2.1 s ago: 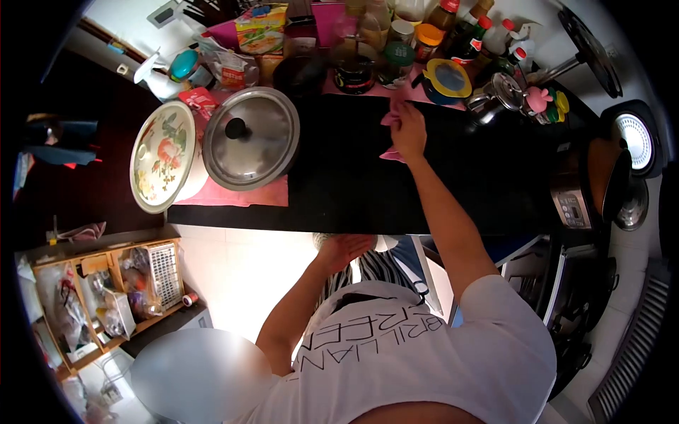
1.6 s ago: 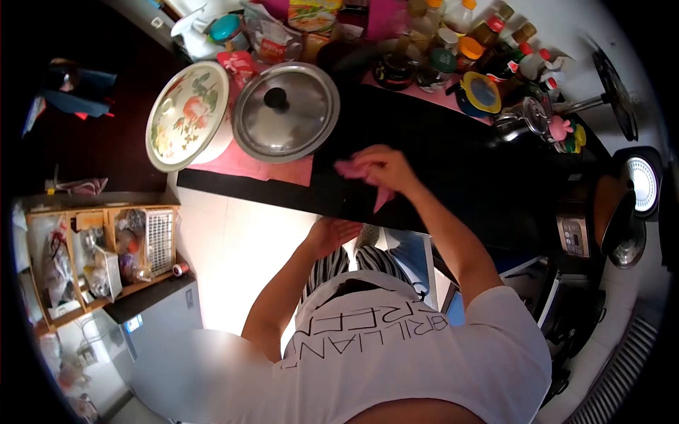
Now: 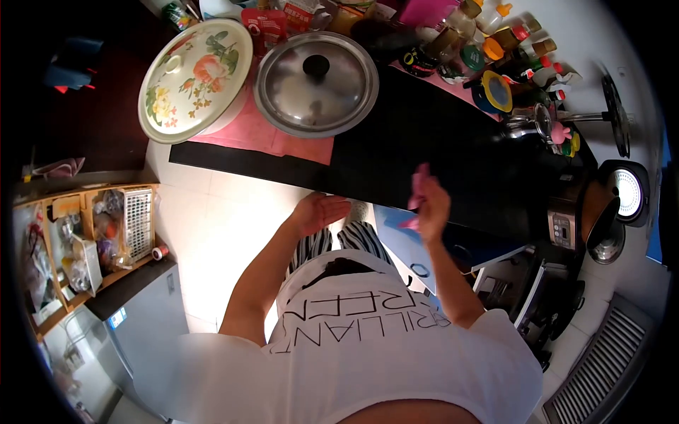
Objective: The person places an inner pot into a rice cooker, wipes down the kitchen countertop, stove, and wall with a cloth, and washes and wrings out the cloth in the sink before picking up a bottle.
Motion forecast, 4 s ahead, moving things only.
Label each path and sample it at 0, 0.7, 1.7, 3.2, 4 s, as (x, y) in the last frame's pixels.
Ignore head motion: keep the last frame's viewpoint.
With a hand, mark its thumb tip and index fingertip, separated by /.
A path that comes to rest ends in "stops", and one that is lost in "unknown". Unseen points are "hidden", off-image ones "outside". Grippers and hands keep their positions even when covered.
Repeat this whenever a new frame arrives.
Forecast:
pink cleaning cloth: (418, 194) (248, 164) (205, 178) (527, 224) (450, 251)
left hand: (325, 189)/(343, 196) (249, 181)/(264, 180) (235, 197)/(252, 189) (393, 204)/(399, 219) (420, 227)/(424, 239)
right hand: (427, 195)/(426, 181) (257, 170)/(247, 153) (199, 171)/(192, 172) (534, 221)/(537, 218) (458, 245)/(456, 234)

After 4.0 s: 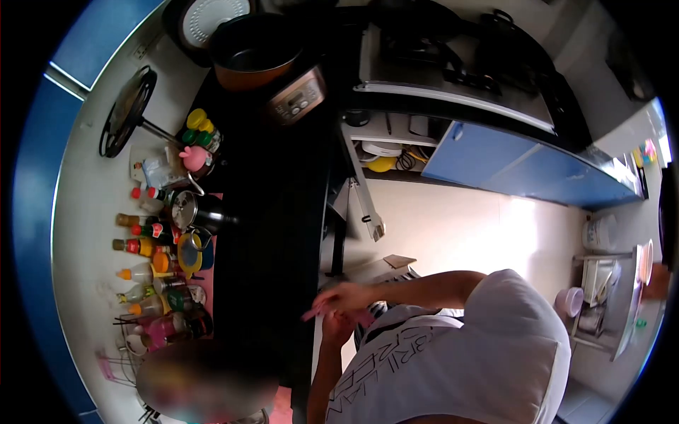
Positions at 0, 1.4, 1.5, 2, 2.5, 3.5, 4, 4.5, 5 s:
pink cleaning cloth: (335, 312) (508, 104) (501, 108) (506, 101) (505, 102) (471, 104) (456, 62) (455, 32) (464, 69)
left hand: (334, 302)/(345, 299) (467, 179)/(479, 175) (466, 170)/(478, 165) (438, 126)/(451, 127) (443, 116)/(457, 118) (447, 114)/(460, 117) (436, 113)/(449, 114) (421, 117)/(435, 118) (425, 113)/(440, 116)
right hand: (326, 307)/(318, 306) (509, 101)/(507, 94) (503, 106)/(498, 97) (505, 97)/(503, 88) (501, 96)/(497, 86) (462, 102)/(455, 97) (454, 58)/(451, 42) (447, 40)/(452, 27) (462, 67)/(468, 63)

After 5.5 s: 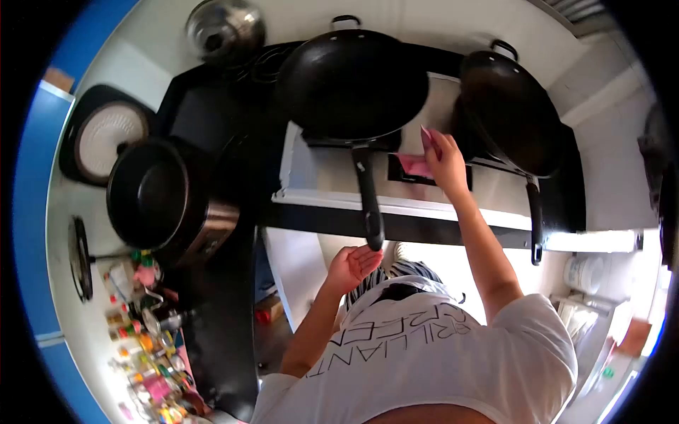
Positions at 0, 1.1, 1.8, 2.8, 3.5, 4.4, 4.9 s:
pink cleaning cloth: (421, 158) (325, 186) (494, 202) (577, 233) (551, 204) (550, 211) (564, 143)
left hand: (353, 245)/(373, 244) (334, 266)/(353, 260) (404, 252)/(424, 254) (533, 281)/(538, 288) (529, 250)/(537, 257) (540, 245)/(548, 249) (536, 250)/(544, 255)
right hand: (429, 147)/(428, 130) (325, 200)/(315, 193) (495, 211)/(493, 201) (574, 241)/(574, 234) (541, 200)/(546, 185) (549, 220)/(549, 210) (558, 147)/(562, 138)

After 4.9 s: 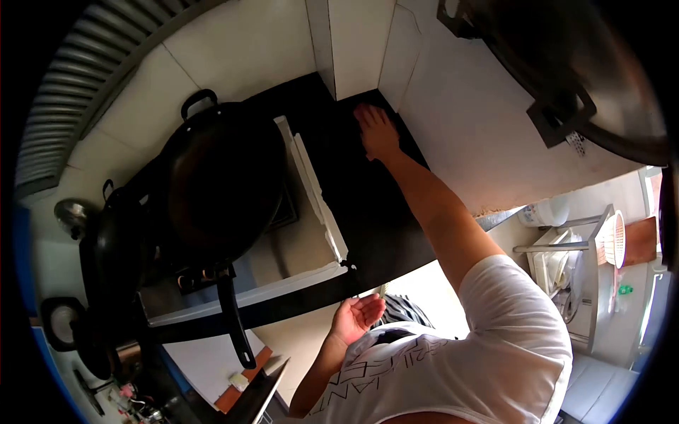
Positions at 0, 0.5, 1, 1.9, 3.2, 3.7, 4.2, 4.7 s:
pink cleaning cloth: (367, 120) (399, 172) (400, 261) (368, 283) (416, 164) (398, 120) (384, 8) (384, 24)
left hand: (356, 295)/(376, 294) (380, 287)/(398, 288) (411, 259)/(428, 259) (370, 278)/(385, 275) (372, 278)/(394, 282) (359, 278)/(381, 280) (366, 270)/(389, 273) (350, 275)/(372, 277)
right hand: (360, 131)/(362, 115) (390, 186)/(401, 160) (406, 273)/(401, 262) (386, 283)/(375, 277) (418, 161)/(415, 152) (394, 116)/(391, 106) (389, 19)/(387, 4) (381, 39)/(380, 32)

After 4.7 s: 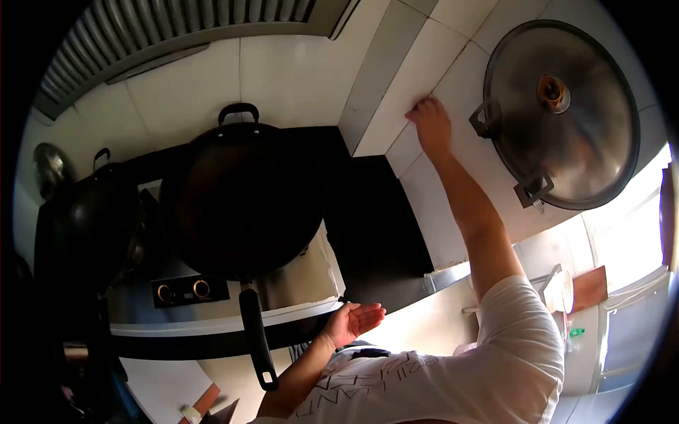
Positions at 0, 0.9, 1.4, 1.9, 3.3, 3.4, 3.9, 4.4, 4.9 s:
pink cleaning cloth: (420, 109) (414, 172) (449, 146) (473, 188) (500, 325) (509, 333) (524, 287) (528, 218) (511, 170)
chrome faucet lever: hidden hidden hidden hidden hidden hidden hidden (529, 164) (514, 160)
left hand: (358, 302)/(377, 304) (370, 302)/(390, 304) (371, 302)/(390, 304) (365, 297)/(383, 298) (457, 314)/(467, 318) (476, 314)/(484, 318) (513, 244)/(518, 247) (497, 193)/(499, 192) (489, 176)/(488, 176)
right hand: (415, 119)/(415, 113) (410, 179)/(407, 171) (442, 169)/(442, 157) (459, 202)/(457, 192) (507, 326)/(506, 314) (516, 332)/(513, 322) (531, 286)/(526, 277) (533, 207)/(527, 210) (512, 158)/(509, 164)

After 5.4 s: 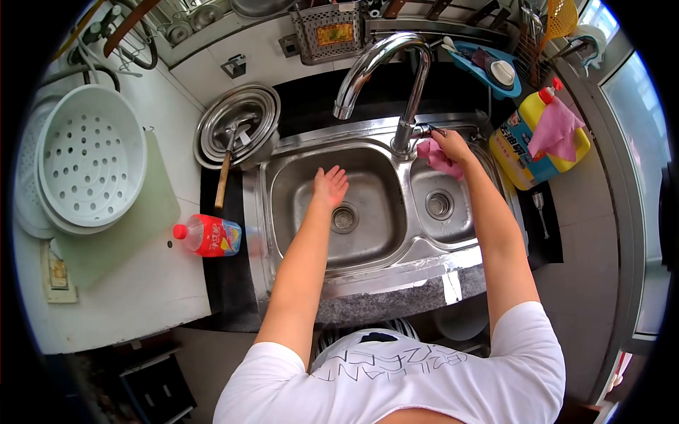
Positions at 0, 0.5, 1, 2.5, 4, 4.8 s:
pink cleaning cloth: (438, 157) (440, 157) (340, 208) (325, 216) (321, 215) (315, 205)
left hand: (320, 165)/(339, 163) (322, 175)/(335, 174) (321, 193)/(335, 193) (318, 192)/(315, 189) (296, 197)/(310, 193) (314, 200)/(319, 198)
right hand: (434, 129)/(432, 136) (435, 131)/(435, 142) (339, 176)/(330, 185) (336, 200)/(334, 193) (326, 194)/(321, 194) (307, 198)/(315, 196)

